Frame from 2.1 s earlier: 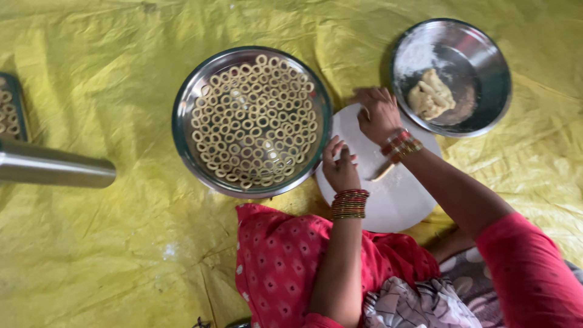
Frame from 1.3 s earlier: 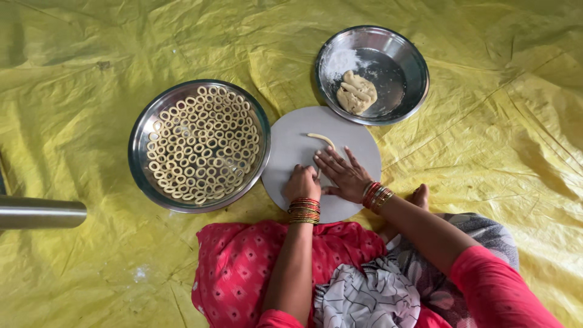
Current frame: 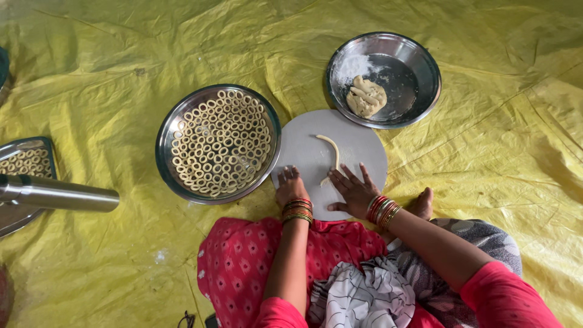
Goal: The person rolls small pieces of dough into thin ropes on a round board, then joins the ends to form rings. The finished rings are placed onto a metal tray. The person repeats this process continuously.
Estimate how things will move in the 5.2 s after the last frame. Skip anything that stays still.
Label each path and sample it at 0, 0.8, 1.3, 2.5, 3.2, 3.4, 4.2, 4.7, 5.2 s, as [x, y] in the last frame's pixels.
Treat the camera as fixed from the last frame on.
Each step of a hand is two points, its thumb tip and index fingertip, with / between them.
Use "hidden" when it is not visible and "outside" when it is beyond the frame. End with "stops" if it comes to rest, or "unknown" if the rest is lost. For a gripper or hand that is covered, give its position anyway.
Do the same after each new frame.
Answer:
left hand: [298, 189]/[290, 167] [293, 183]/[289, 164] [294, 182]/[289, 165] [289, 181]/[286, 162] [288, 179]/[285, 159] [292, 184]/[289, 163] [290, 181]/[286, 162] [289, 179]/[283, 161] [292, 183]/[288, 162]
right hand: [329, 208]/[331, 172] [327, 195]/[329, 159] [337, 202]/[337, 167] [326, 215]/[324, 180] [322, 212]/[319, 177] [329, 210]/[328, 175] [323, 207]/[323, 170] [325, 222]/[320, 185] [320, 220]/[314, 184]

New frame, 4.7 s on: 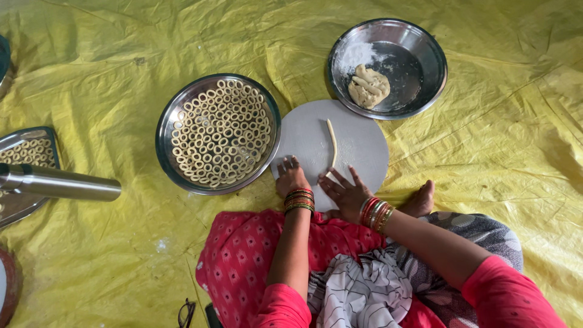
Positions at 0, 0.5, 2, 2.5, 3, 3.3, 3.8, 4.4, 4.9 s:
left hand: [290, 173]/[285, 155] [293, 177]/[290, 155] [293, 172]/[289, 153] [295, 179]/[289, 157] [312, 202]/[294, 163] [320, 194]/[312, 185] [320, 173]/[319, 168] [316, 160]/[317, 154] [322, 154]/[320, 144]
right hand: [325, 216]/[321, 179] [320, 214]/[314, 178] [325, 214]/[323, 177] [321, 199]/[324, 164] [331, 192]/[341, 160] [344, 174]/[350, 155] [329, 177]/[322, 166] [328, 168]/[328, 158] [328, 167]/[328, 159]

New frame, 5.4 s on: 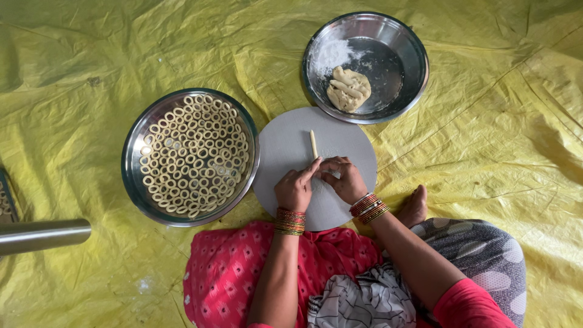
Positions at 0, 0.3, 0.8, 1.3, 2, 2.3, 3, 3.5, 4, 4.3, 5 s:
small dough ring: [305, 163] [303, 163] [299, 162] [299, 165] [310, 168] [311, 171] [313, 172] [318, 171] [294, 132] [250, 111] [241, 106]
left hand: [309, 172]/[318, 156] [310, 174]/[321, 157] [299, 165]/[288, 147] [302, 167]/[290, 154] [308, 171]/[298, 154] [309, 171]/[302, 156] [305, 168]/[302, 157] [309, 169]/[303, 156] [313, 165]/[303, 161] stops
right hand: [320, 177]/[317, 170] [321, 177]/[319, 169] [322, 179]/[316, 170] [315, 185]/[313, 175] [321, 175]/[313, 166] [321, 175]/[313, 168] [322, 173]/[318, 167] [326, 173]/[321, 167] [302, 131]/[300, 128] [254, 104]/[254, 107] [249, 106]/[247, 107]

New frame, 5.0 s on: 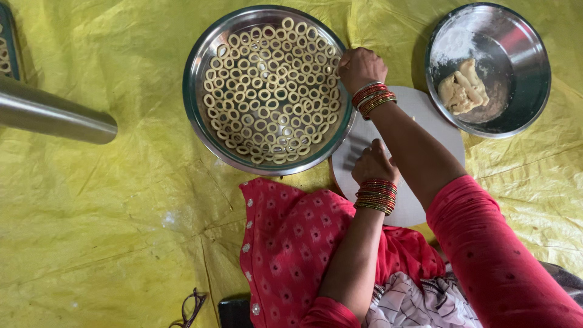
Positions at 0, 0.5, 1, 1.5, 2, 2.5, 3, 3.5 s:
thin dough rope: [408, 156] [408, 156] [408, 156] [412, 159] [437, 174] [426, 175] [441, 147] [447, 141]
short dough piece: hidden hidden hidden hidden hidden hidden [419, 179] [398, 171]
left hand: [395, 155]/[380, 149] [395, 155]/[380, 149] [389, 154]/[386, 147] [408, 177]/[401, 159] [425, 174]/[420, 170] [411, 166]/[403, 164] [407, 179]/[422, 170] [370, 150]/[375, 138]
right hand: [345, 66]/[341, 66] [348, 68]/[344, 65] [390, 101]/[381, 96] [426, 149]/[423, 141] [438, 183]/[441, 169] [424, 179]/[424, 171] [443, 156]/[446, 136] [382, 196]/[413, 163]

